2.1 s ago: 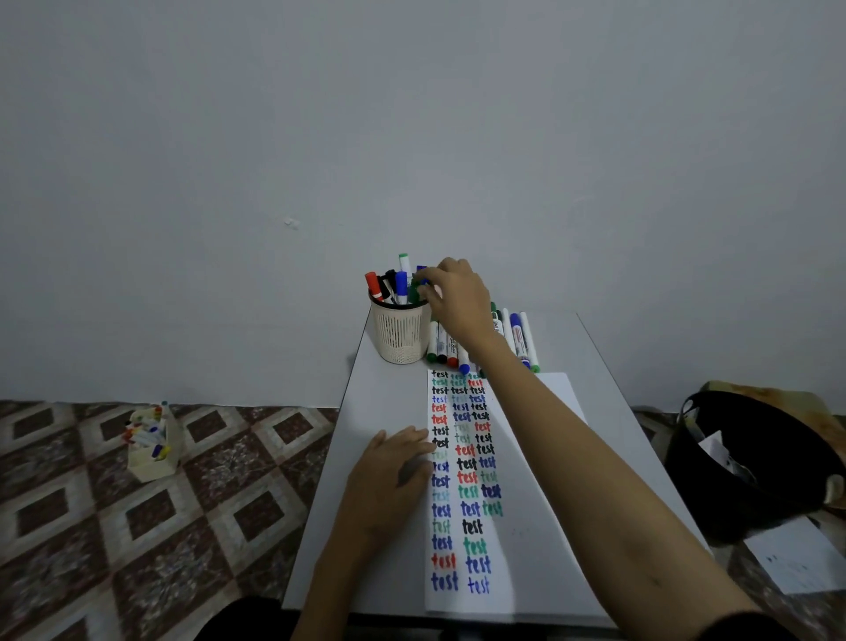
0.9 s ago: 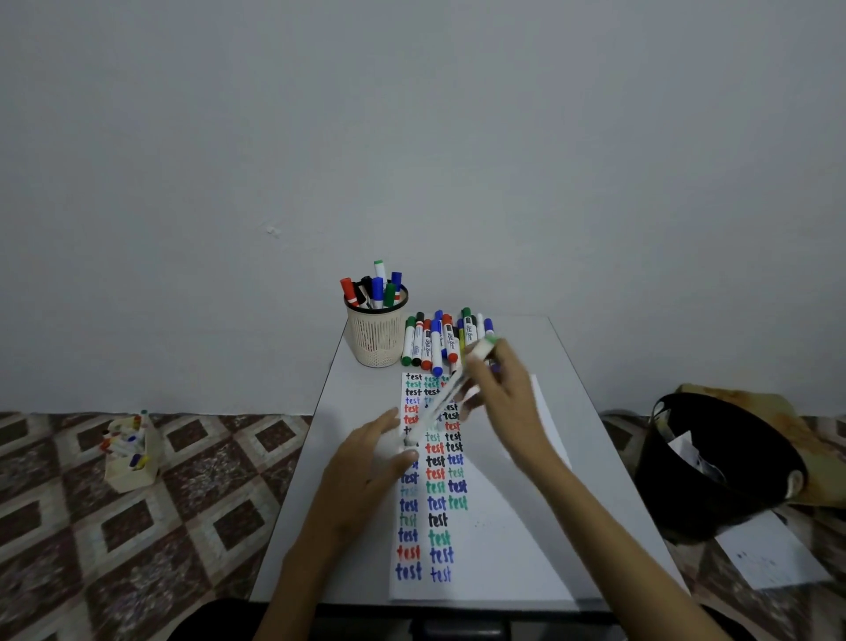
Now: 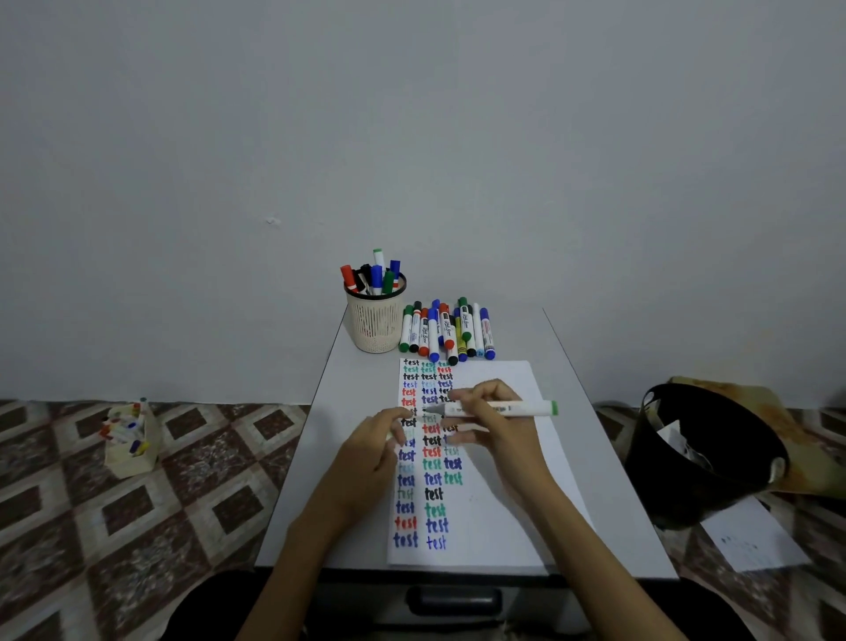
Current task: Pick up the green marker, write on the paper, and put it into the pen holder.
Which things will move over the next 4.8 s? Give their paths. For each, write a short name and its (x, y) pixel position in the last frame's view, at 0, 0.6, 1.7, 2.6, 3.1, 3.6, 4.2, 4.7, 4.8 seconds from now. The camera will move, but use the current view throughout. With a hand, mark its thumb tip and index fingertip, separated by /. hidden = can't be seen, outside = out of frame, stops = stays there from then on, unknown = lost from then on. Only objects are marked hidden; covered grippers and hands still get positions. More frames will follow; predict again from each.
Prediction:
white marker with light green ends: (494, 408) (505, 445) (506, 447) (509, 447) (517, 442) (491, 447) (452, 435) (442, 443) (440, 440)
left hand: (394, 431)/(412, 416) (394, 428)/(396, 424) (400, 429)/(405, 419) (400, 432)/(406, 422) (407, 440)/(408, 417) (412, 449)/(410, 429) (399, 446)/(400, 427) (396, 446)/(396, 430) (397, 437)/(395, 426)
right hand: (462, 399)/(465, 400) (450, 458)/(473, 462) (454, 459)/(476, 463) (455, 458)/(482, 461) (460, 452)/(486, 458) (470, 439)/(467, 433) (466, 437)/(463, 426) (460, 444)/(462, 438) (456, 442)/(460, 439)

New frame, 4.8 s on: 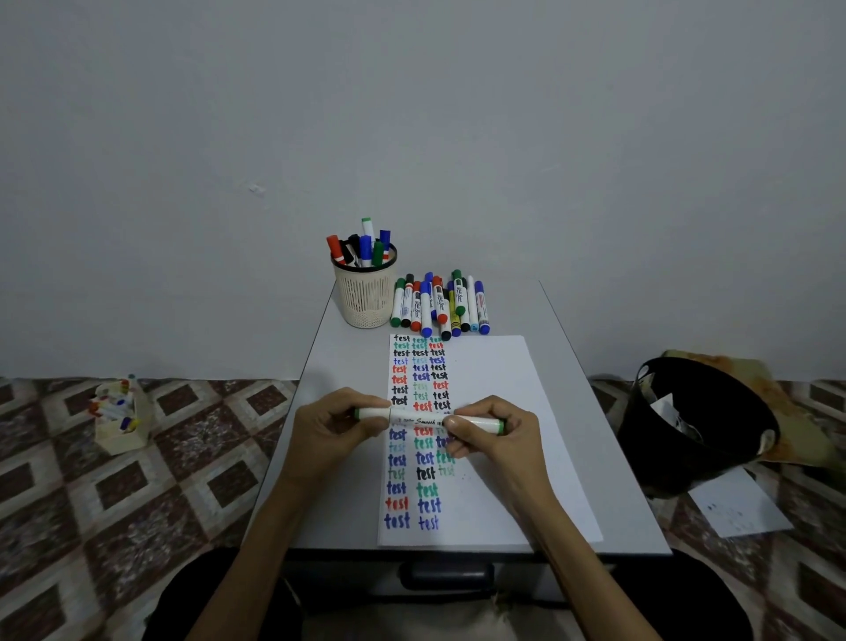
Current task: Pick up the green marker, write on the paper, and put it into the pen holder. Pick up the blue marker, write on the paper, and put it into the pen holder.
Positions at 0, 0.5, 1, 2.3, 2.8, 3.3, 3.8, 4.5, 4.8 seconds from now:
white marker with light green ends: (431, 419) (402, 360) (383, 202) (385, 245) stops
blue-capped marker: (481, 307) (481, 307) (481, 307) (485, 328) (426, 388) (491, 396) (494, 440) stops
left hand: (387, 416)/(385, 404) (390, 402)/(361, 356) (397, 410)/(391, 375) (402, 408)/(387, 367) (405, 412)/(411, 410) (392, 412)/(403, 406) (398, 422)/(397, 394) stops
right hand: (448, 421)/(453, 417) (412, 369)/(411, 359) (384, 209)/(390, 144) (515, 310)/(503, 319) (401, 402)/(407, 400) (455, 381)/(470, 385) (444, 446)/(471, 450) (443, 454)/(468, 455) (450, 453)/(475, 455)

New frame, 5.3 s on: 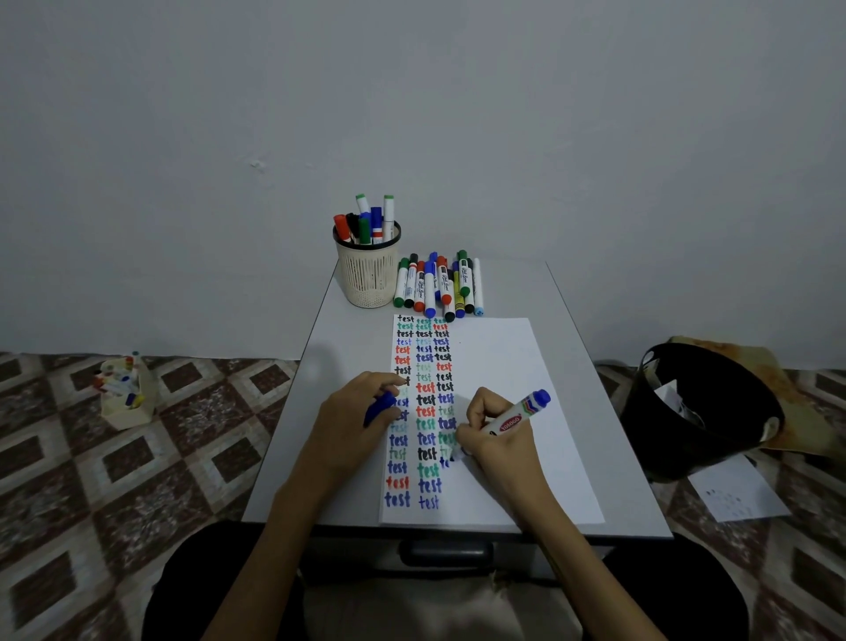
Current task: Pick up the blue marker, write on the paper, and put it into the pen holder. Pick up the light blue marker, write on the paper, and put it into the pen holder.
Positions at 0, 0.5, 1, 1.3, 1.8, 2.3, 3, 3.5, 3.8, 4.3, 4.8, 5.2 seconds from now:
blue-capped marker: (504, 423) (507, 420) (526, 415) (492, 413) (446, 417) (425, 415) (412, 347) (390, 184) (392, 228) stops
white marker with light blue ends: (478, 287) (478, 287) (478, 287) (478, 287) (478, 287) (478, 287) (478, 287) (478, 287) (478, 287) (484, 279) (456, 374) (445, 386)
left hand: (401, 404)/(400, 379) (402, 405)/(398, 380) (402, 401)/(397, 380) (401, 416)/(401, 397) (402, 424)/(406, 405) (409, 420)/(401, 405) (389, 379)/(370, 339) (390, 395)/(392, 359) (390, 394)/(392, 359) (394, 395)/(392, 360) (417, 404)/(407, 361) (412, 412)/(422, 406)
right hand: (459, 433)/(480, 436) (460, 428)/(482, 434) (462, 411)/(490, 417) (475, 405)/(469, 401) (449, 420)/(460, 411) (439, 414)/(434, 408) (409, 346)/(406, 338) (397, 180)/(397, 135) (424, 233)/(408, 198) (490, 295)/(496, 285) (498, 351)/(477, 358) (418, 392)/(419, 390)

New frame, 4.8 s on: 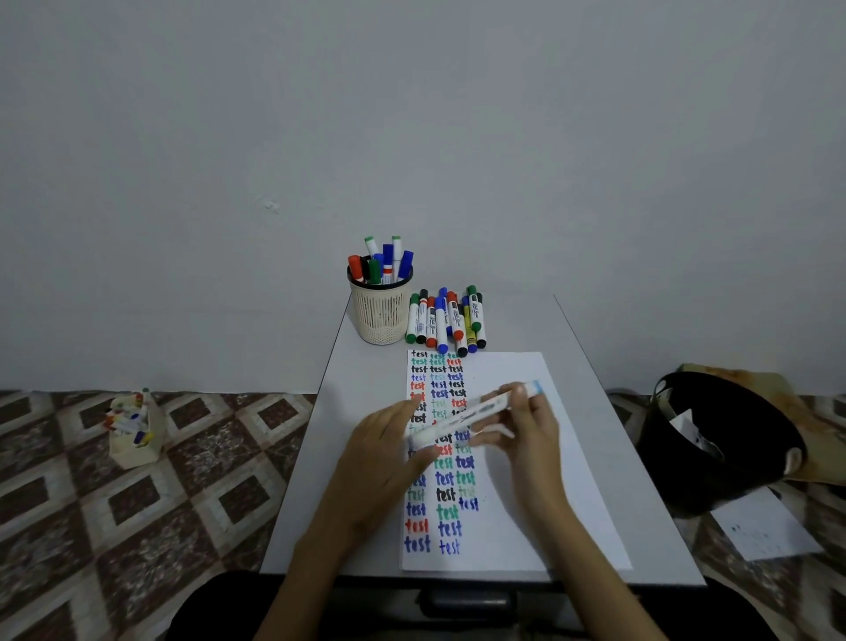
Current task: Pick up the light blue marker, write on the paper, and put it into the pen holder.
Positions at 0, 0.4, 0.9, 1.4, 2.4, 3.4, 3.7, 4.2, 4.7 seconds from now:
white marker with light blue ends: (475, 415) (464, 428) (542, 457) (535, 470) (535, 475) (540, 472) (539, 469) (538, 472) (487, 463)
left hand: (436, 446)/(423, 400) (432, 454)/(440, 447) (414, 435)/(426, 426) (417, 449)/(410, 431) (418, 450)/(409, 442) (418, 450)/(409, 440) (419, 452)/(413, 443) (422, 460)/(420, 440) (429, 468)/(429, 444)
right hand: (515, 389)/(494, 396) (437, 433)/(437, 430) (494, 433)/(497, 434) (470, 484)/(498, 487) (471, 487)/(500, 490) (482, 486)/(506, 490) (479, 488)/(504, 491) (503, 457)/(490, 448) (481, 462)/(493, 452)

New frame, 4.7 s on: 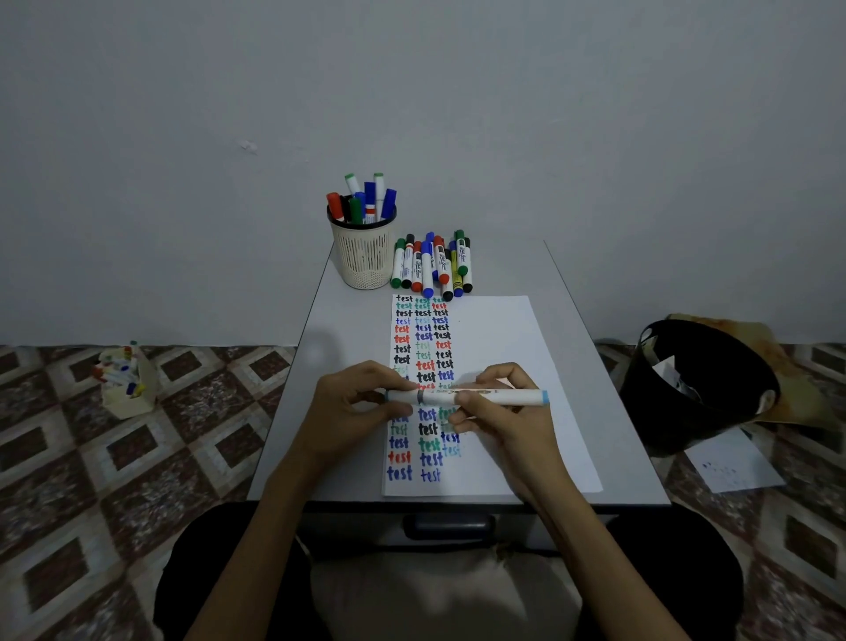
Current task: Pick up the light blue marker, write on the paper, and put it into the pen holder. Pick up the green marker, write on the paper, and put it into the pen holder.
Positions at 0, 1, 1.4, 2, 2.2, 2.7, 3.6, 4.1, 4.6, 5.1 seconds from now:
white marker with light blue ends: (467, 397) (435, 387) (414, 370) (390, 146) (375, 185) (383, 199) stops
green-capped marker: (461, 252) (461, 252) (461, 252) (461, 252) (461, 252) (459, 245) (433, 337) (422, 363) (419, 364) (500, 367)
left hand: (411, 403)/(411, 381) (390, 392)/(390, 376) (395, 383)/(381, 344) (395, 379)/(391, 346) (394, 377)/(391, 344) (396, 379)/(391, 346) (409, 375)/(394, 328) (401, 380)/(414, 371) (397, 381)/(413, 370) (390, 379)/(406, 361)
right hand: (462, 397)/(473, 387) (457, 382)/(451, 384) (400, 377)/(397, 361) (392, 137)/(408, 87) (377, 192)/(373, 160) (447, 249)/(457, 242) (461, 301)/(447, 312) (408, 366)/(410, 358) (408, 363)/(408, 358) (467, 356)/(479, 357)

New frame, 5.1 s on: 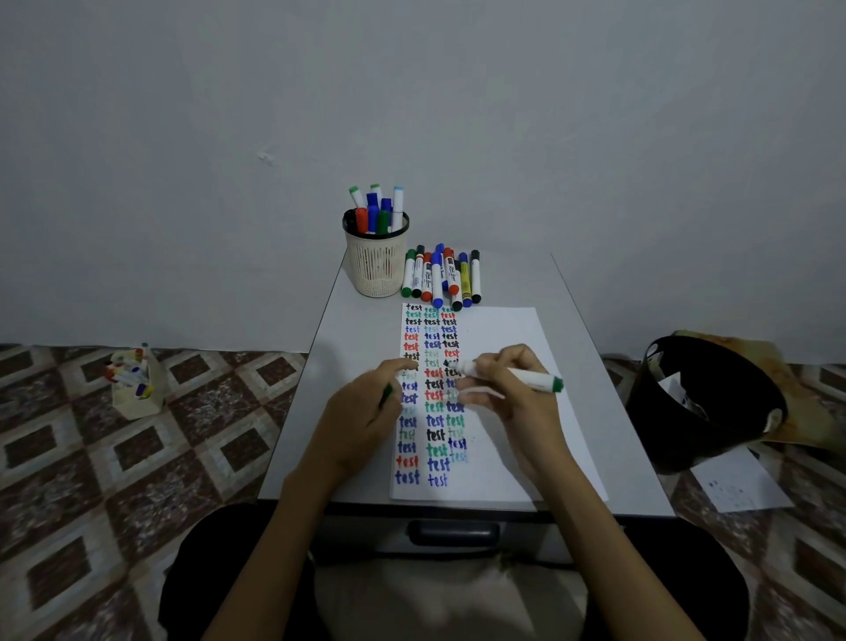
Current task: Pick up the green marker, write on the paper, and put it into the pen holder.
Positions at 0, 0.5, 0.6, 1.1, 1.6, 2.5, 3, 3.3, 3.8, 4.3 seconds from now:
green-capped marker: (508, 375) (516, 428) (511, 430) (508, 433) (505, 433) (510, 434) (520, 426) (502, 405) (455, 400) (429, 400)
left hand: (400, 383)/(416, 367) (403, 395)/(409, 375) (403, 396)/(409, 378) (400, 398)/(409, 384) (405, 398)/(409, 386) (401, 397)/(408, 383) (403, 393)/(403, 376) (410, 394)/(416, 378) (409, 405)/(410, 387) (404, 405)/(402, 388)
right hand: (476, 364)/(488, 365) (459, 431)/(490, 439) (456, 436)/(485, 442) (455, 438)/(481, 442) (456, 444)/(482, 446) (463, 441)/(490, 446) (463, 432)/(494, 438) (477, 402)/(472, 392) (459, 402)/(463, 394) (428, 400)/(429, 400)

